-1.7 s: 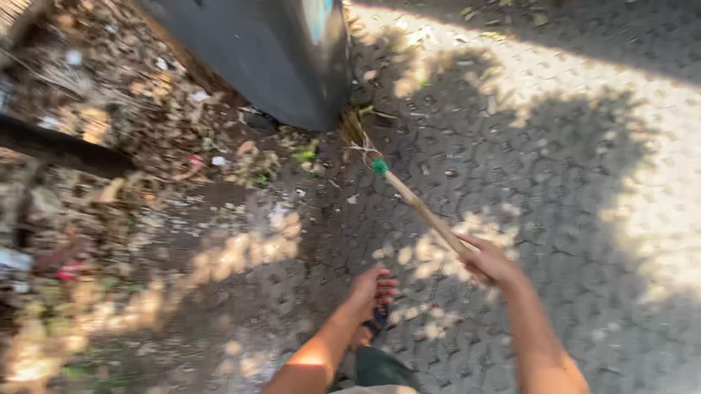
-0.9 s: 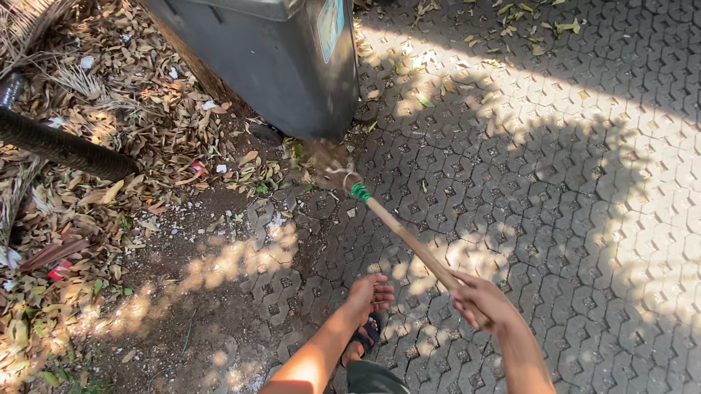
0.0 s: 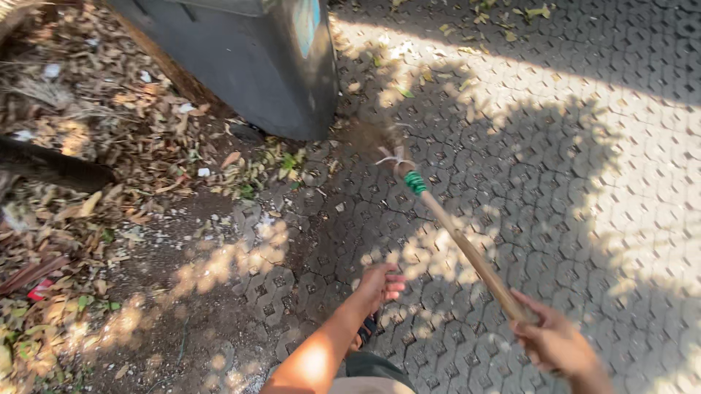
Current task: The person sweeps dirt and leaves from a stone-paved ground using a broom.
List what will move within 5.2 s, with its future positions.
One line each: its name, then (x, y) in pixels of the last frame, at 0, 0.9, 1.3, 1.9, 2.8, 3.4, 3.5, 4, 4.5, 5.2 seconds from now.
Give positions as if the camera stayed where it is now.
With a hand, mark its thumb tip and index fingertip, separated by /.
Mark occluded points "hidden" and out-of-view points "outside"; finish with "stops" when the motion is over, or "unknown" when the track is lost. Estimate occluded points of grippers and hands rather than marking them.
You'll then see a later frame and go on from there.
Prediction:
stick broom with wooden handle and green binding: (436, 210) (397, 244) (276, 249) (329, 219) (286, 255) (187, 258) (212, 254) (152, 241) (215, 243) (220, 222)
left hand: (392, 266)/(397, 270) (414, 292)/(413, 296) (324, 278)/(325, 282) (339, 269)/(340, 276) (306, 290)/(305, 295) (238, 287)/(240, 291) (245, 288)/(247, 293) (190, 271)/(197, 276) (238, 278)/(237, 281) (260, 251)/(261, 256)
right hand: (504, 321)/(510, 291) (396, 340)/(408, 309) (317, 326)/(318, 294) (310, 283)/(311, 278) (255, 341)/(264, 328) (209, 358)/(219, 317) (202, 351)/(221, 313) (169, 303)/(173, 281) (168, 334)/(186, 304) (238, 296)/(239, 261)

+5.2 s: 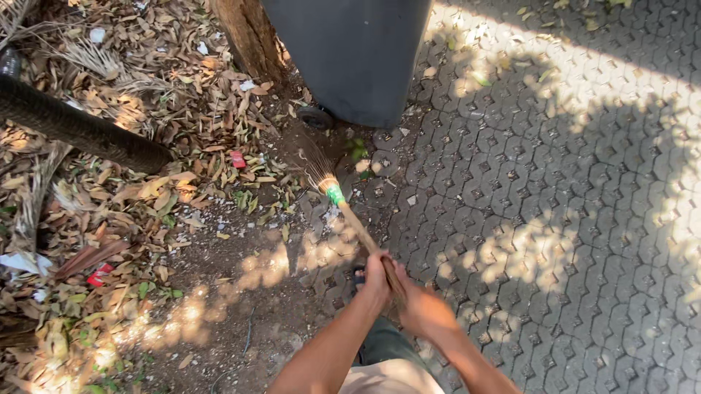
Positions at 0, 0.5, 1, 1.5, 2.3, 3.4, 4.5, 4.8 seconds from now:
stick broom with wooden handle and green binding: (354, 221) (341, 215) (372, 210) (358, 217) (281, 254) (199, 232) (211, 275) (142, 246)
left hand: (385, 252)/(387, 258) (359, 248)/(362, 253) (391, 244)/(389, 250) (390, 247)/(392, 253) (291, 292)/(288, 296) (202, 273)/(206, 274) (219, 304)/(217, 308) (167, 269)/(173, 268)
right hand: (405, 308)/(394, 267) (357, 291)/(365, 258) (389, 307)/(392, 272) (419, 309)/(413, 267) (235, 330)/(242, 326) (146, 307)/(160, 294) (135, 362)/(156, 338) (101, 326)/(108, 306)

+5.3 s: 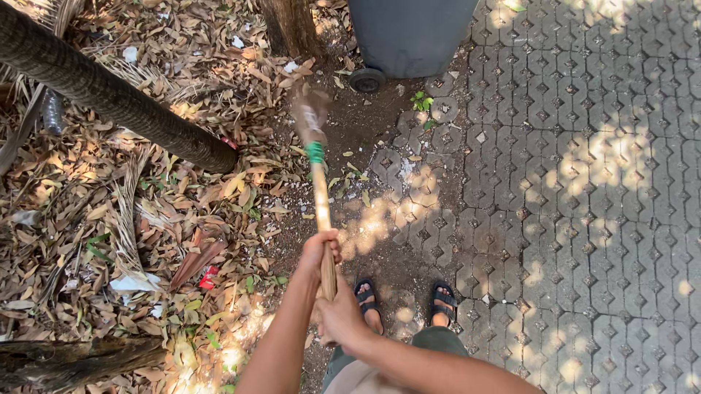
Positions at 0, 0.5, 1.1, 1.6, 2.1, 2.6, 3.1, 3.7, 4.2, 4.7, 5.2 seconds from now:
stick broom with wooden handle and green binding: (321, 197) (279, 227) (349, 234) (335, 219) (299, 265) (353, 239) (371, 264) (327, 318) (319, 327) (280, 378) outside
left hand: (335, 233)/(334, 237) (306, 247)/(304, 253) (357, 258)/(355, 260) (355, 248)/(354, 250) (313, 281)/(315, 284) (367, 263)/(368, 267) (408, 290)/(408, 295) (369, 326)/(368, 332) (343, 326)/(343, 331) (332, 392)/outside outside
right hand: (317, 302)/(321, 280) (310, 313)/(306, 295) (340, 314)/(343, 282) (344, 329)/(351, 315) (317, 363)/(320, 351) (370, 326)/(364, 299) (451, 379)/(444, 334) outside/(412, 385) outside outside outside

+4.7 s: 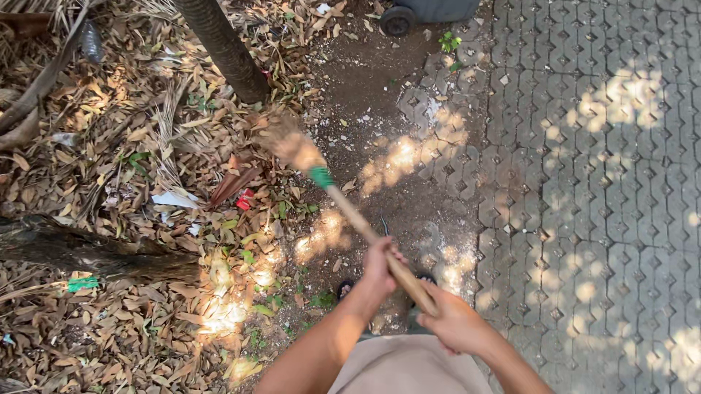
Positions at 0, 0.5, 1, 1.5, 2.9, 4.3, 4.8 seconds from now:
stick broom with wooden handle and green binding: (350, 212) (338, 258) (364, 246) (229, 239) (311, 193) (381, 89) (279, 28)
left hand: (391, 239)/(391, 245) (368, 281)/(369, 283) (392, 263)/(393, 267) (265, 246)/(266, 250) (353, 216)/(353, 220) (399, 122)/(400, 126) (306, 65)/(308, 71)
right hand: (421, 321)/(417, 285) (406, 361)/(392, 326) (428, 359)/(422, 337) (311, 313)/(305, 298) (375, 276)/(368, 243) (403, 134)/(397, 128) (309, 62)/(307, 58)

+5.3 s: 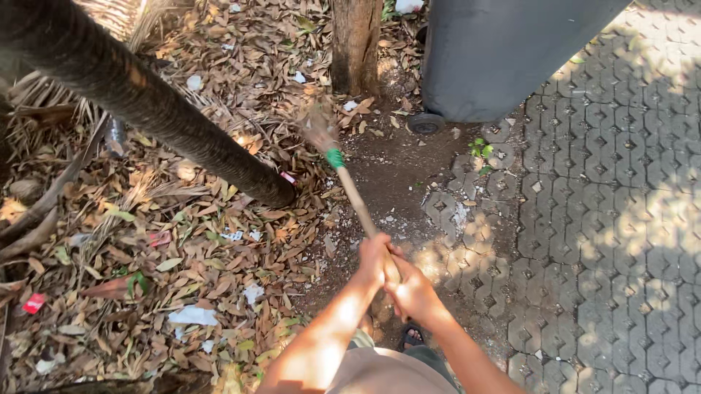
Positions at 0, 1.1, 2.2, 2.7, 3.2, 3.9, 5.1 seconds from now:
stick broom with wooden handle and green binding: (356, 200) (414, 162) (349, 211) (342, 219) (508, 254) (538, 295) (540, 351)
left hand: (386, 238)/(386, 239) (425, 203)/(425, 208) (386, 251)/(391, 251) (379, 252)/(384, 253) (541, 309)/(539, 313) (566, 333)/(566, 340) (553, 374)/(552, 380)
right hand: (386, 285)/(381, 258) (413, 226)/(414, 221) (418, 320)/(413, 279) (434, 328)/(427, 300) outside/(556, 378) outside/(627, 379) outside

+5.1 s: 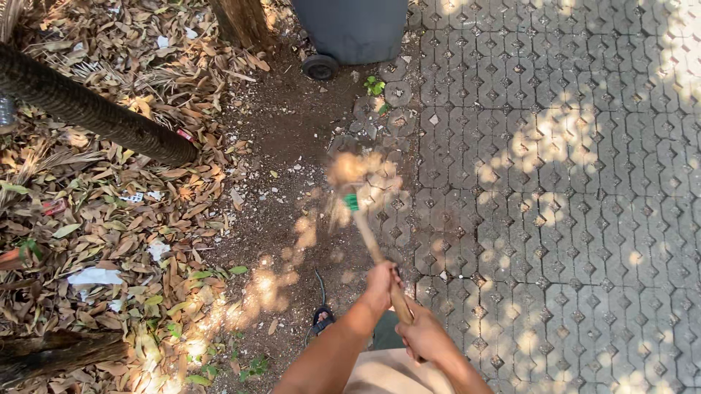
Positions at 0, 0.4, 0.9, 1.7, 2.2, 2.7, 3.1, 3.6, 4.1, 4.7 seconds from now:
stick broom with wooden handle and green binding: (369, 239) (362, 245) (239, 257) (190, 308) (234, 297) (318, 320) (246, 365) (258, 383) (336, 304) (455, 199)
left hand: (396, 263)/(394, 269) (388, 279)/(388, 286) (292, 276)/(293, 279) (240, 307)/(243, 311) (268, 300)/(269, 302) (347, 333)/(347, 336) (273, 349)/(276, 350) (292, 358)/(295, 367) (366, 303)/(368, 312) (475, 231)/(472, 234)
right hand: (399, 328)/(399, 292) (383, 351)/(393, 311) (295, 334)/(292, 298) outside/(260, 356) (278, 378)/(270, 340) outside outside outside outside/(420, 389) (507, 297)/(507, 289)

